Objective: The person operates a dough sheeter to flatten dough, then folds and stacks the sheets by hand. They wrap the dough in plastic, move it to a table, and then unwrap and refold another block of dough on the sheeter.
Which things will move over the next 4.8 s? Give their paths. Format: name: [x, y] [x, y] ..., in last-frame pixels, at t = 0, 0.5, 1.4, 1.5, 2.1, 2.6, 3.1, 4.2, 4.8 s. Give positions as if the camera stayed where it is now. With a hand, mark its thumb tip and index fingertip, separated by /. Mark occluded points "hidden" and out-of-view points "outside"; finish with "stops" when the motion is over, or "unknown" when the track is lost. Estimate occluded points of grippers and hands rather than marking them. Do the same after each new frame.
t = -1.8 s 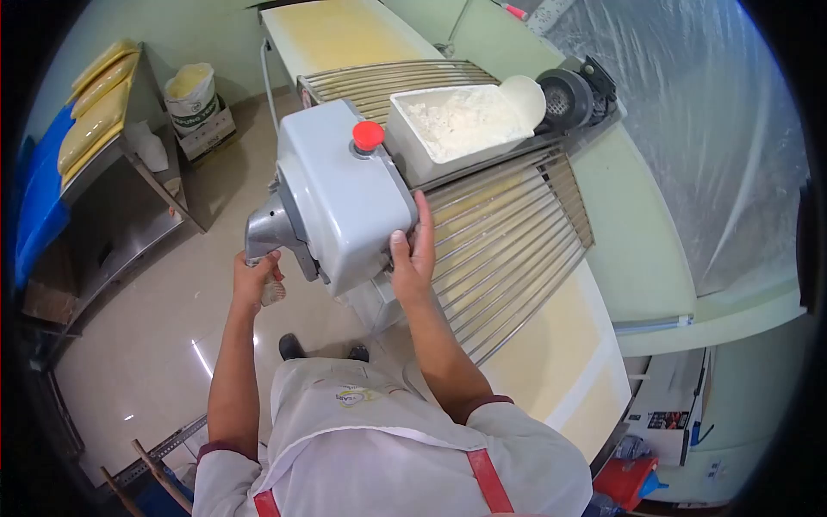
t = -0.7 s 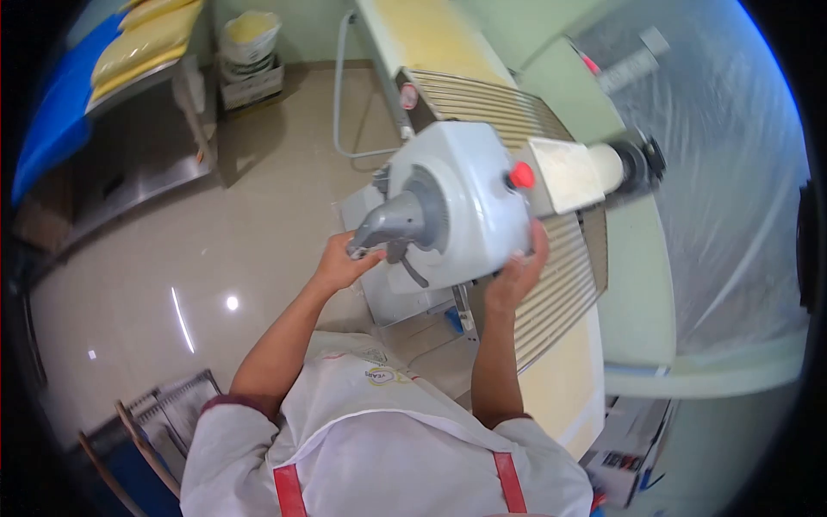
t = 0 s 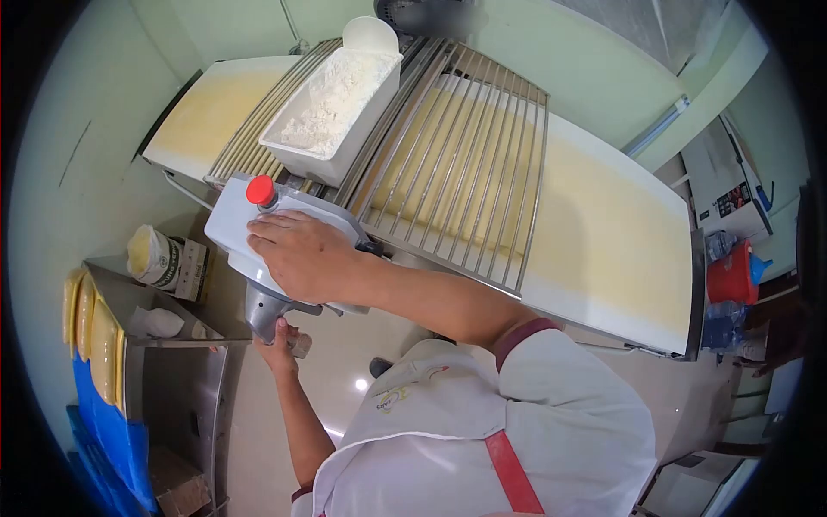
yellow dough sheet: [446, 174] [446, 174] [446, 174] [446, 174] [500, 188] [452, 178] [244, 113] stops
gray sheeter adjustment lever: [265, 313] [274, 306] [280, 298] [275, 303] [255, 319] [248, 333] [259, 320] [279, 299] [276, 300]
left hand: [280, 316]/[281, 320] [290, 329]/[293, 328] [285, 323]/[280, 323] [284, 321]/[278, 318] [273, 321]/[278, 327] [266, 328]/[262, 322] [277, 318]/[265, 317] [284, 322]/[281, 322] [281, 323]/[275, 325]
right hand: [274, 259]/[255, 238] [201, 233]/[212, 221] [199, 224]/[217, 204] [188, 227]/[204, 212] [603, 228]/[609, 217] [518, 219]/[532, 193] [537, 219]/[535, 196] [369, 206]/[349, 209] [307, 162]/[303, 145]

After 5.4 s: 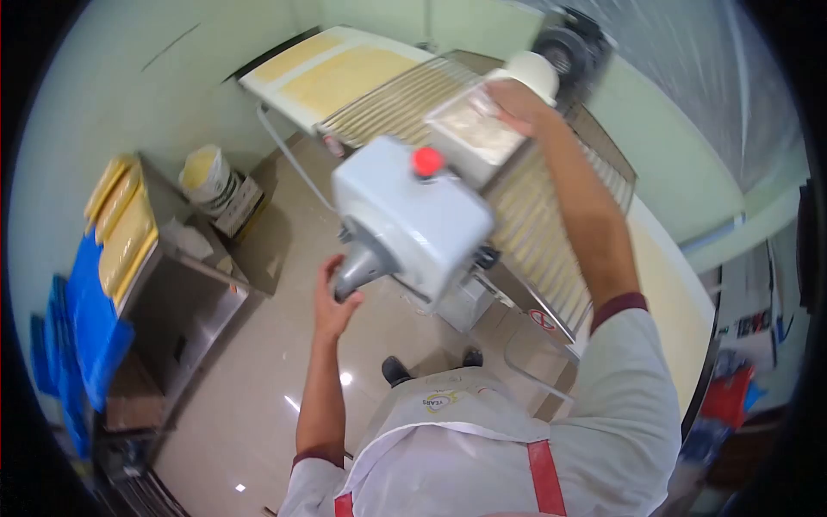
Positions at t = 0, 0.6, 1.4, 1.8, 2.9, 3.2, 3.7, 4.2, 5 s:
yellow dough sheet: [368, 84] [368, 84] [368, 84] [368, 84] [609, 295] [621, 286] [614, 261] [587, 226] [391, 99]
left hand: [360, 288]/[339, 260] [324, 137]/[323, 129] [313, 133]/[314, 126] [310, 135]/[311, 127] [360, 136]/[350, 127] [345, 252]/[350, 251] [360, 288]/[349, 285] [362, 292]/[350, 287] [289, 233]/[292, 216]
right hand: [481, 86]/[473, 86] [714, 414]/[713, 411] [677, 361]/[675, 355] [689, 367]/[688, 358] [641, 358]/[658, 358] [630, 336]/[647, 340] [594, 320]/[614, 313] [591, 304]/[603, 293] [437, 212]/[466, 197]

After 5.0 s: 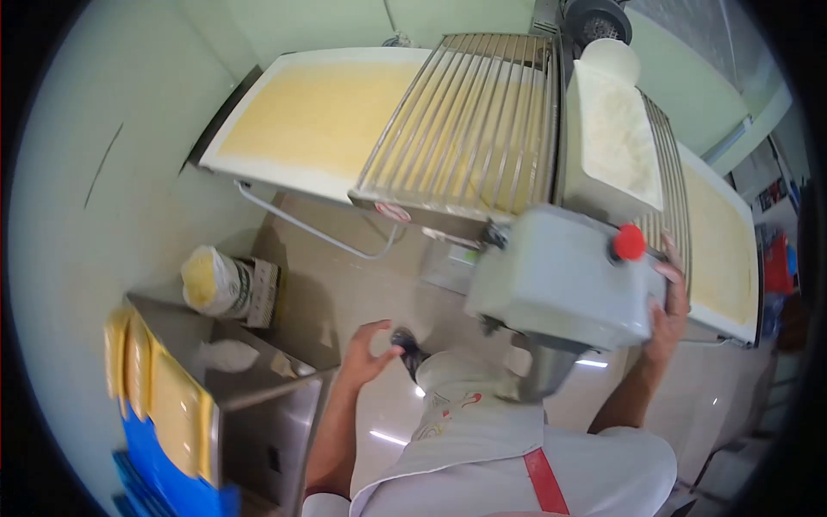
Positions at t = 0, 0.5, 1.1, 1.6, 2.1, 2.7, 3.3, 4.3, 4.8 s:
yellow dough sheet: [498, 142] [464, 140] [370, 100] [356, 115] [364, 142] [365, 118] [315, 125] [284, 122] [262, 121]
left hand: [401, 349]/[391, 326] [348, 149]/[334, 123] [295, 103]/[302, 103] [289, 64]/[289, 64] [435, 72]/[445, 49] [408, 94]/[417, 67] [288, 90]/[291, 74] [333, 57]/[336, 58] [285, 64]/[284, 66]
right hand: [653, 299]/[657, 262] [648, 313]/[682, 307] [279, 124]/[291, 111] [253, 110]/[256, 108] [389, 128]/[410, 127] [547, 181]/[582, 180] [629, 284]/[663, 282] [254, 149]/[261, 148] [224, 143]/[231, 141]

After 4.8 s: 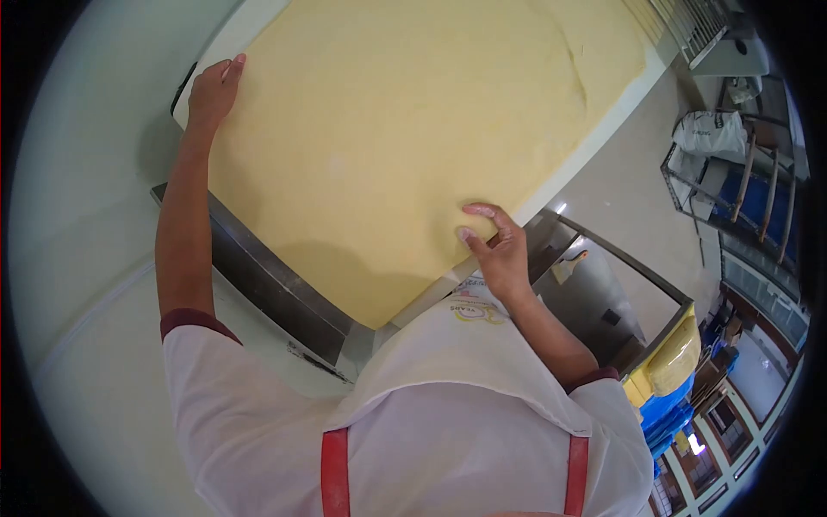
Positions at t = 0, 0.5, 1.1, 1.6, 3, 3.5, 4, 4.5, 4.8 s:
yellow dough sheet: [401, 136] [387, 119] [426, 99] [442, 72] [452, 59] [445, 56] [439, 27] [439, 64] [447, 82]
left hand: [243, 58]/[231, 78] [249, 48]/[240, 65] [235, 55]/[230, 73] outside outside outside outside [509, 5]/outside [497, 32]/[455, 8]
right hand: [462, 235]/[465, 213] [480, 230]/[490, 197] [440, 267]/[440, 242] [524, 177]/[527, 157] [579, 22]/outside [555, 17]/outside outside outside [541, 17]/outside

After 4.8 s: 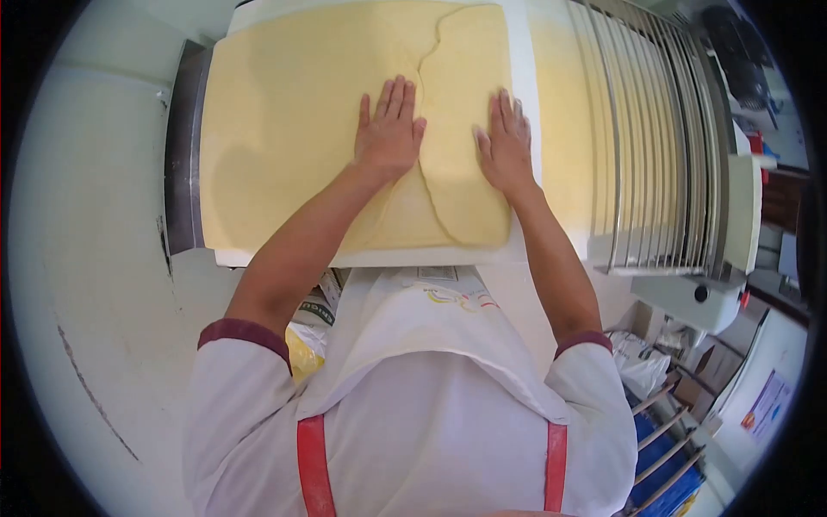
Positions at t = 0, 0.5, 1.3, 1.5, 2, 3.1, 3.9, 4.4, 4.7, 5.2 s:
yellow dough sheet: [351, 129] [372, 127] [383, 136] [384, 134] [347, 116] [371, 123] [412, 102] [416, 72] [479, 75] [515, 97]
left hand: [419, 120]/[407, 84] [507, 149]/[496, 107] [420, 130]/[387, 99] [454, 129]/[419, 98] [239, 44]/[228, 30] [222, 86]/[235, 89] outside outside outside [565, 14]/[538, 8]
right hand: [476, 135]/[496, 99] [652, 269]/[670, 242] [740, 276]/[743, 273] [740, 279]/[745, 276] [716, 304]/[730, 304] [241, 230]/[227, 195] [382, 201]/[387, 180] [384, 190]/[393, 153] [511, 208]/[515, 168] [560, 211]/[558, 186]

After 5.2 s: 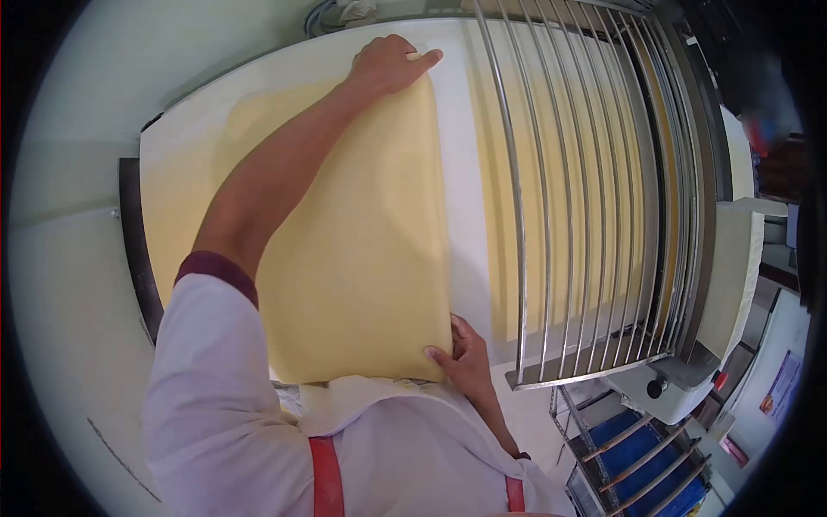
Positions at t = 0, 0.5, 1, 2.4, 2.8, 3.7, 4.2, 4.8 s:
yellow dough sheet: [355, 233] [343, 254] [329, 276] [340, 259] [334, 241] [172, 273] [250, 271] [306, 277]
left hand: [438, 58]/[408, 58] [429, 151]/[406, 100] [362, 240]/[334, 191] [393, 98]/[386, 61] [401, 99]/[412, 78] [118, 285]/[105, 261] [266, 310]/[251, 274] [406, 333]/[386, 286]
right hand: [428, 352]/[435, 314] [646, 373]/[653, 339] [736, 295]/[732, 283] [432, 367]/[451, 353] [418, 366]/[435, 352] [452, 336]/[467, 300] [295, 296]/[286, 256] [461, 318]/[478, 295]

